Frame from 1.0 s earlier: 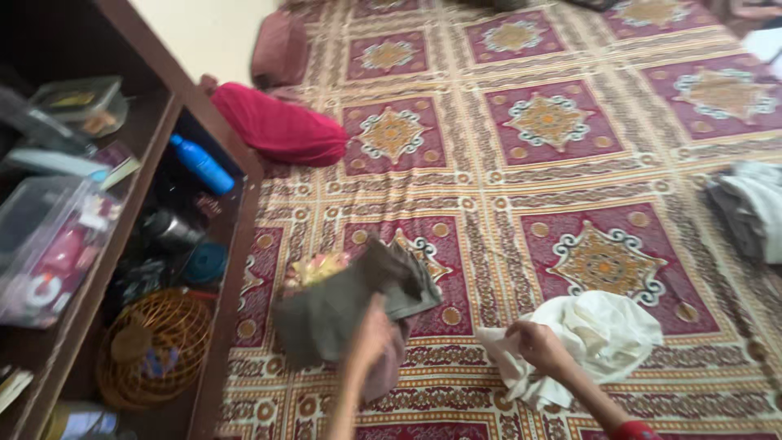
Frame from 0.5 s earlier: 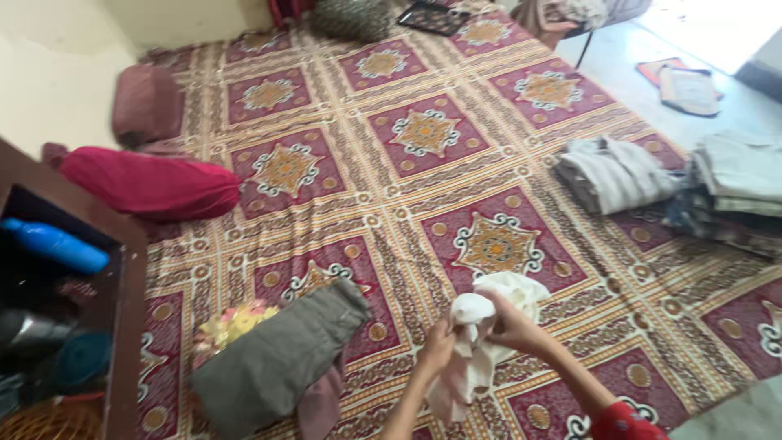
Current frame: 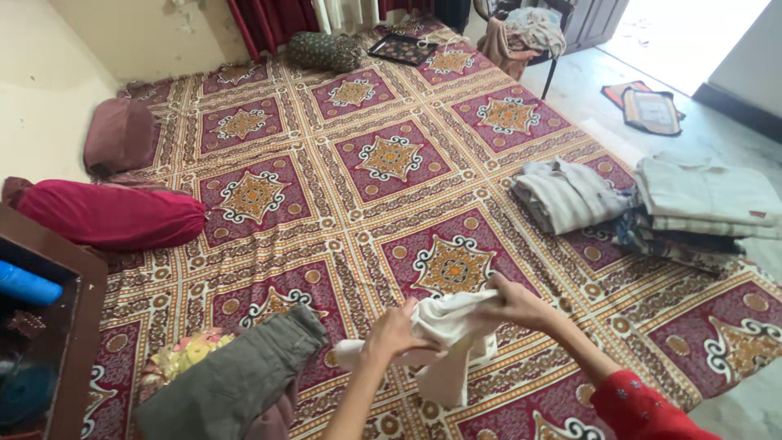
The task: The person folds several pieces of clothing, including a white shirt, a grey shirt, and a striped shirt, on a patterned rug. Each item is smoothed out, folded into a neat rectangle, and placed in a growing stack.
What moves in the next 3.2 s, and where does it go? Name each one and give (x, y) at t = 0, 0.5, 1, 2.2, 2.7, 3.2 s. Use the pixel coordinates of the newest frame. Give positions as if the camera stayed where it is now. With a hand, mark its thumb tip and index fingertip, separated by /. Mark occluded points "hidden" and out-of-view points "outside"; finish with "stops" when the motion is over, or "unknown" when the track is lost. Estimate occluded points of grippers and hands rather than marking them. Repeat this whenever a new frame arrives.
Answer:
white shirt: (446, 336) (508, 285) (491, 313) (498, 322) (499, 297) (463, 218)
left hand: (435, 341)/(415, 308) (443, 307)/(445, 279) (391, 377)/(381, 369) (449, 250)/(452, 251) (385, 295)/(378, 289) (304, 215)/(307, 220)
right hand: (483, 308)/(490, 293) (600, 247)/(598, 243) (578, 239)/(571, 235) (495, 300)/(502, 284) (558, 277)/(546, 273) (555, 134)/(543, 133)

